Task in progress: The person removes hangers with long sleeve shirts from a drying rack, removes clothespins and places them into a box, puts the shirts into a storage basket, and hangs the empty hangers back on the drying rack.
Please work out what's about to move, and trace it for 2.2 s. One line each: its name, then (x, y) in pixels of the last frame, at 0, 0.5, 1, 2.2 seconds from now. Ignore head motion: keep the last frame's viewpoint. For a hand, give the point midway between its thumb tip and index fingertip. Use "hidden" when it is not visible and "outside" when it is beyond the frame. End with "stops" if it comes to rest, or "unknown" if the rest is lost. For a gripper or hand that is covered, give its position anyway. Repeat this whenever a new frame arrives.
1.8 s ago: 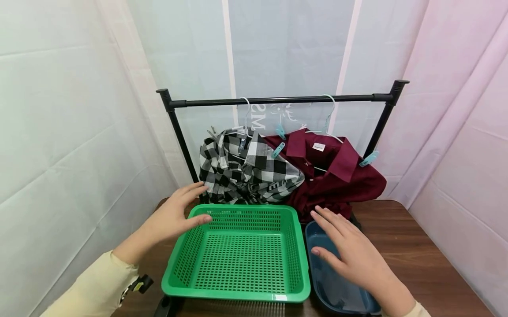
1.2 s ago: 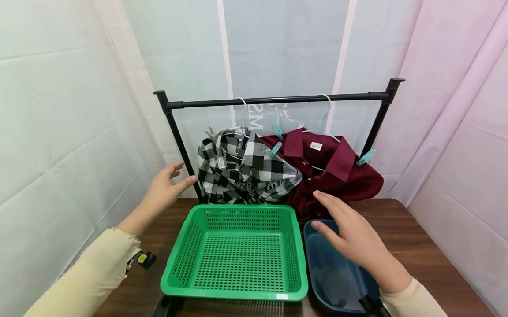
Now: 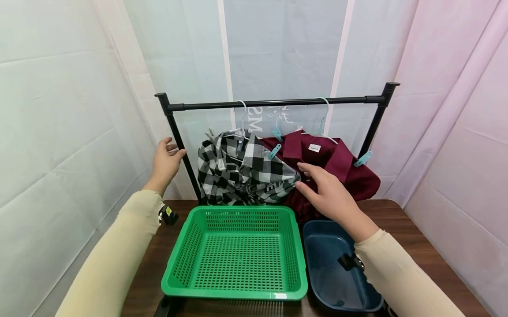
left hand: (178, 142) (186, 145) (186, 149) (188, 151)
right hand: (301, 175) (294, 166) (284, 165) (283, 159)

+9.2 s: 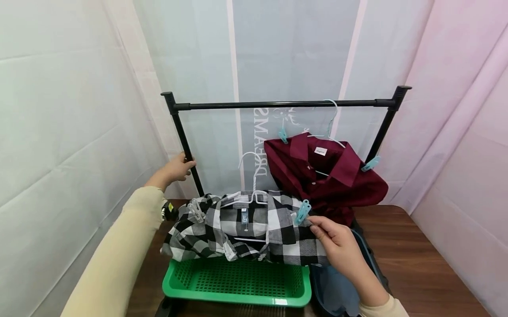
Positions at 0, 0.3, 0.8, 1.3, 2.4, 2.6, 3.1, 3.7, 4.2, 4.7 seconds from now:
teal clothespin: (302, 211) (304, 210) (305, 210) (306, 209) (305, 213) (301, 220) (304, 224) (304, 230) (307, 228) (337, 215)
left hand: (194, 160) (186, 158) (157, 185) (181, 222) (190, 222) (189, 224) (190, 223) (191, 223) (191, 222) (183, 218)
right hand: (313, 227) (313, 226) (316, 225) (316, 225) (315, 230) (310, 235) (311, 224) (311, 230) (319, 228) (346, 216)

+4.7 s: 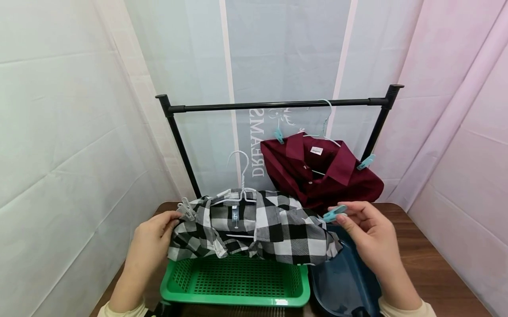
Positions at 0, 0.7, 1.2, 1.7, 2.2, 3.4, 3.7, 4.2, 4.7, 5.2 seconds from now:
black and white plaid shirt: (249, 229) (244, 223) (244, 222) (245, 222) (232, 226) (257, 215) (257, 215) (257, 216) (260, 216) (240, 241)
white clothes hanger: (243, 196) (232, 187) (233, 187) (238, 188) (236, 187) (241, 191) (241, 192) (243, 192) (244, 194) (243, 178)
teal clothespin: (334, 214) (322, 264) stops
grey clothespin: (187, 210) (178, 205) (178, 205) (182, 206) (183, 205) (182, 198) (180, 198) (180, 199) (176, 199) (190, 197)
right hand: (344, 214) (354, 210) (348, 216) (330, 234) (231, 208) (177, 198) (179, 208) (177, 206) (173, 198) (188, 203)

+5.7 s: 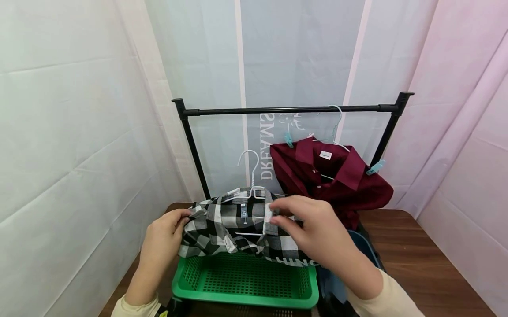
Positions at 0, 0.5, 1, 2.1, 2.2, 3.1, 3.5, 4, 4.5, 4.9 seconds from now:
black and white plaid shirt: (256, 228) (259, 228) (259, 228) (259, 228) (259, 228) (263, 232) (263, 235) (264, 233) (268, 230) (267, 231)
white clothes hanger: (252, 195) (252, 194) (253, 195) (253, 194) (253, 194) (263, 201) (263, 206) (265, 204) (271, 198) (273, 201)
grey clothespin: (275, 213) (341, 228) (360, 231) (352, 295) stops
left hand: (190, 219) (191, 218) (191, 219) (189, 218) (189, 218) (195, 218) (195, 219) (198, 221) (201, 229) (199, 231)
right hand: (274, 217) (344, 230) (367, 231) (373, 244) (371, 242) (337, 235) (333, 243) (338, 241) (348, 231) (348, 232)

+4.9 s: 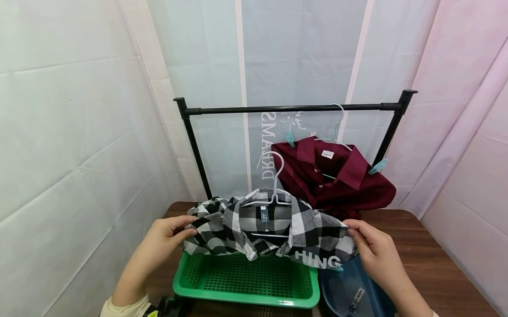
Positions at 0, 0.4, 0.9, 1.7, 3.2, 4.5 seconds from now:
black and white plaid shirt: (269, 230) (267, 232) (267, 232) (264, 230) stops
white clothes hanger: (275, 200) (264, 207) (252, 208) (241, 215) (238, 215) (241, 219)
left hand: (200, 230) (206, 233) (219, 232) (228, 229) (220, 225) (221, 227)
right hand: (351, 231) (346, 235) (336, 240) (324, 242) (292, 234) (324, 247)

